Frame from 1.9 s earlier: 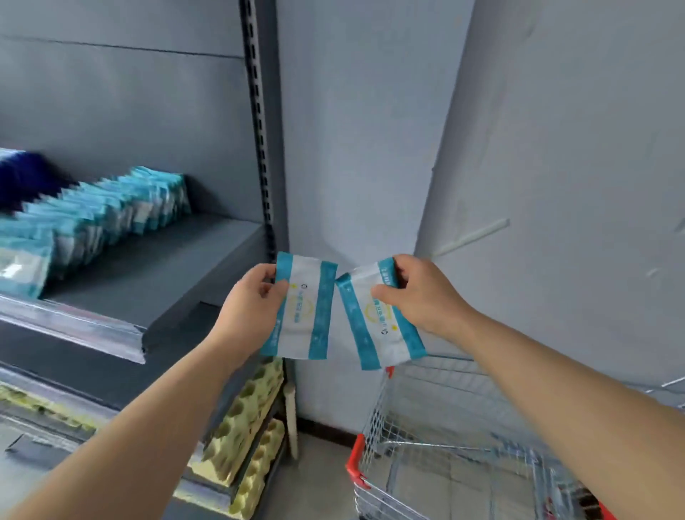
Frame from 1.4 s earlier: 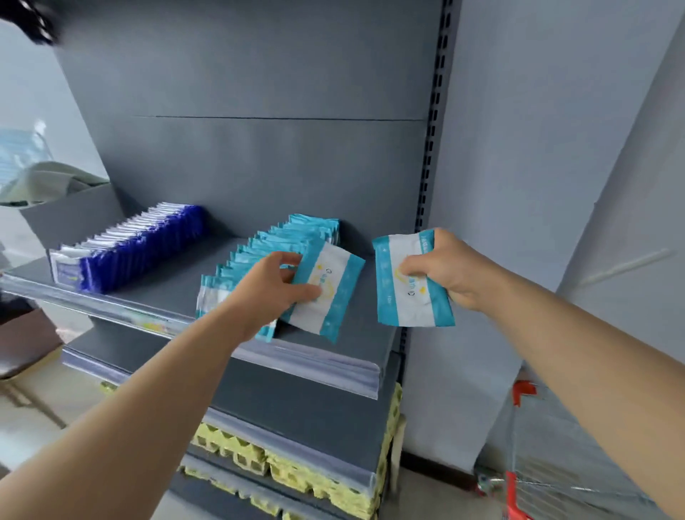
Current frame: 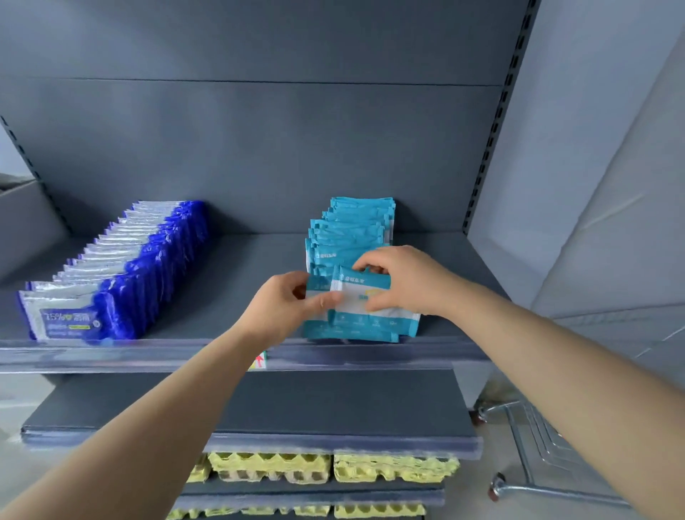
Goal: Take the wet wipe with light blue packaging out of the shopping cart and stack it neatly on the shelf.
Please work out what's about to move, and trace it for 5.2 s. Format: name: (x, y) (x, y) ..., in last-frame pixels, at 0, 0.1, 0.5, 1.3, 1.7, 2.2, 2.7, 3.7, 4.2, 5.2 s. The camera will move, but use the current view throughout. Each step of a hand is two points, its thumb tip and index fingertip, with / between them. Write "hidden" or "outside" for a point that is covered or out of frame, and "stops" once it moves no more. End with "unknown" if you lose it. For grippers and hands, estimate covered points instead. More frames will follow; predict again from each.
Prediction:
light blue wet wipe pack: (371, 300) (356, 305) (359, 303) (352, 312) (361, 312) (358, 321) (358, 321) (358, 321) (358, 321) (355, 309)
row of light blue wet wipe packs: (351, 238) (351, 238) (351, 238) (351, 238) (352, 247) (356, 258) (357, 265) (353, 271) (354, 262) (349, 244)
left hand: (339, 290)/(327, 300) (347, 312)/(327, 301) (342, 314)/(322, 293) (330, 296)/(318, 276) (352, 267)/(331, 254) (339, 232)/(322, 237) (341, 215)/(332, 232) (336, 206)/(333, 210) (334, 223)/(325, 226) (341, 312)/(339, 273)
right hand: (363, 306)/(352, 269) (349, 316)/(341, 280) (379, 324)/(391, 279) (369, 302)/(395, 262) (379, 283)/(385, 266) (383, 253)/(370, 251) (373, 223)/(375, 227) (361, 201)/(368, 203) (369, 211)/(388, 226) (360, 315)/(370, 262)

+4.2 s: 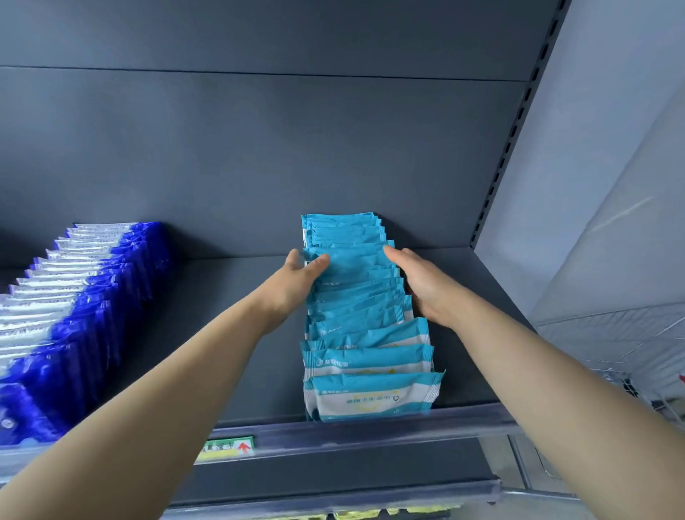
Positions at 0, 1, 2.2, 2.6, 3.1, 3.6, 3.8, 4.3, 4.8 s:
light blue wet wipe pack: (374, 398) (367, 372) (361, 371) (360, 367) (354, 367) (354, 363) (356, 365) (366, 360) (363, 366)
left hand: (330, 255)/(318, 253) (350, 383)/(342, 325) (330, 378)/(314, 308) (331, 379)/(320, 327) (343, 385)/(310, 310) (344, 390)/(315, 301) (348, 385)/(317, 337) (350, 395)/(336, 312) (351, 392)/(337, 316)
right hand: (374, 240)/(391, 247) (376, 388)/(380, 308) (402, 353)/(387, 328) (391, 358)/(412, 292) (392, 363)/(409, 303) (390, 361)/(402, 309) (395, 370)/(390, 319) (405, 364)/(390, 292) (397, 367)/(380, 315)

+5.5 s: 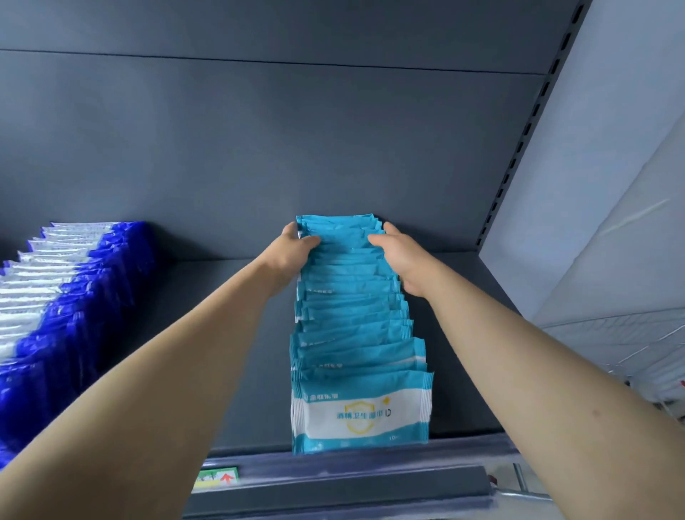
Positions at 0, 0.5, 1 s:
light blue wet wipe pack: (362, 412) (362, 412) (362, 392)
row of light blue wet wipe packs: (349, 298) (351, 300) (336, 301)
left hand: (318, 235)/(307, 227) (314, 236)/(303, 229) (335, 422)/(324, 318)
right hand: (370, 239)/(380, 224) (377, 243)/(387, 238) (350, 359)/(350, 308)

